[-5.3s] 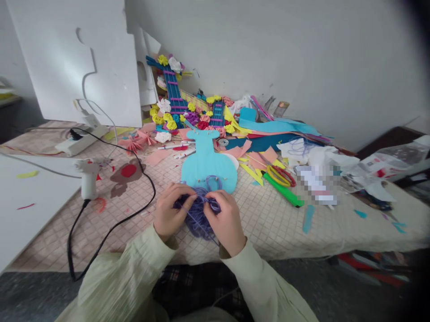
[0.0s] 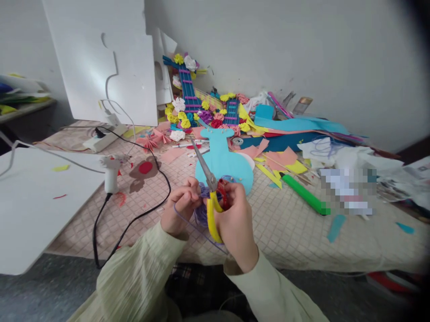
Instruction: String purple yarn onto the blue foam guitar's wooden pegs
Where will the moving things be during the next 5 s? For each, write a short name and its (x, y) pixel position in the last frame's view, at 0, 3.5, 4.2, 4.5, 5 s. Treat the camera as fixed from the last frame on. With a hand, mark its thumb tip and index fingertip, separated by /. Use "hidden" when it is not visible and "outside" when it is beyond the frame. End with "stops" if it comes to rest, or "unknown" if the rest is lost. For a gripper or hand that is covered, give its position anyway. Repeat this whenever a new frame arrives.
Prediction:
purple yarn bundle: (203, 207) (223, 211) (217, 212) (206, 207) (214, 216)
red and yellow scissors: (214, 192) hidden (307, 175) stops
left hand: (191, 195)/(195, 203) (195, 201)/(199, 197) (173, 191)/(187, 183) (196, 202)/(201, 182) (215, 227)/(210, 187)

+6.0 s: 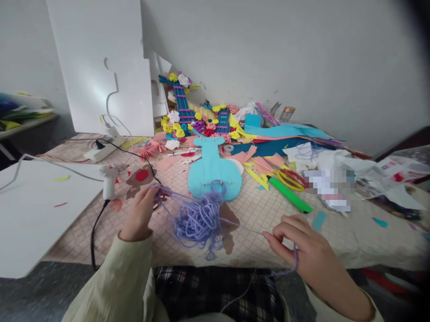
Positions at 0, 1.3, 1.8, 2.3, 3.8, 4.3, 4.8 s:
purple yarn bundle: (198, 220) (215, 256) (185, 221) (193, 231) (218, 227) (206, 219) (196, 213)
left hand: (163, 185)/(168, 192) (199, 243)/(212, 235) (167, 204)/(173, 203) (180, 204)/(186, 206) (214, 235)/(211, 212) (177, 209)/(180, 204) (177, 203)/(181, 191)

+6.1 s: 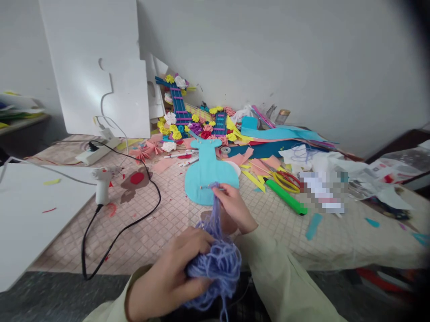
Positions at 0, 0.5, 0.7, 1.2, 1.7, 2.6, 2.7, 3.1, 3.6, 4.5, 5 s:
purple yarn bundle: (215, 268) (193, 243) (194, 246) (189, 240) (210, 176) (227, 157) (230, 160) (232, 129) (218, 146) (215, 144) (227, 140)
left hand: (211, 274)/(211, 267) (192, 218)/(187, 229) (194, 214)/(190, 229) (183, 202)/(184, 209) (208, 151)/(205, 162) (220, 139)/(220, 145) (219, 141)/(219, 146) (207, 133)/(205, 140) (213, 117)/(215, 125) (212, 108)/(219, 120) (225, 130)/(222, 130)
right hand: (213, 186)/(214, 193) (214, 231)/(215, 224) (214, 235)/(215, 239) (254, 220)/(264, 243) (248, 120)/(239, 138) (271, 97)/(269, 113) (272, 97)/(271, 114) (293, 90)/(299, 113) (246, 128)/(255, 141) (227, 131)/(230, 132) (241, 120)/(247, 133)

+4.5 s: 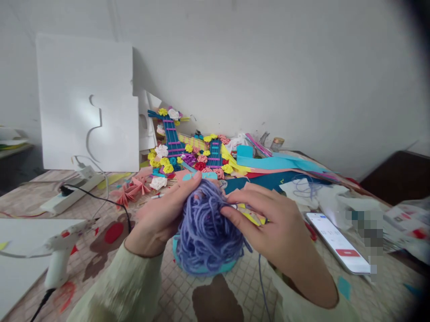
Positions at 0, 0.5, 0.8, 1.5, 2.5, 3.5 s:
purple yarn bundle: (208, 228) (225, 221) (220, 222) (236, 259) (229, 239) (226, 206)
left hand: (204, 173)/(213, 184) (221, 200)/(218, 197) (202, 173)/(202, 183) (244, 226)/(226, 212) (217, 200)/(220, 207) (213, 208)/(218, 205)
right hand: (224, 207)/(228, 207) (242, 197)/(253, 216) (249, 200)/(265, 218) (238, 195)/(245, 213) (247, 189)/(255, 210) (278, 184)/(289, 208)

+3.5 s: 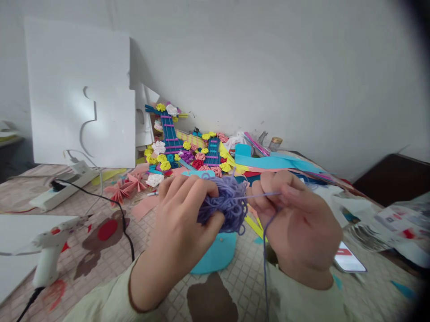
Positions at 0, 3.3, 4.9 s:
purple yarn bundle: (224, 204) (197, 220) (173, 188)
left hand: (210, 207)/(215, 203) (197, 217)/(209, 207) (171, 183)/(180, 174)
right hand: (278, 183)/(289, 207) (240, 211)/(241, 186) (304, 175)/(302, 165)

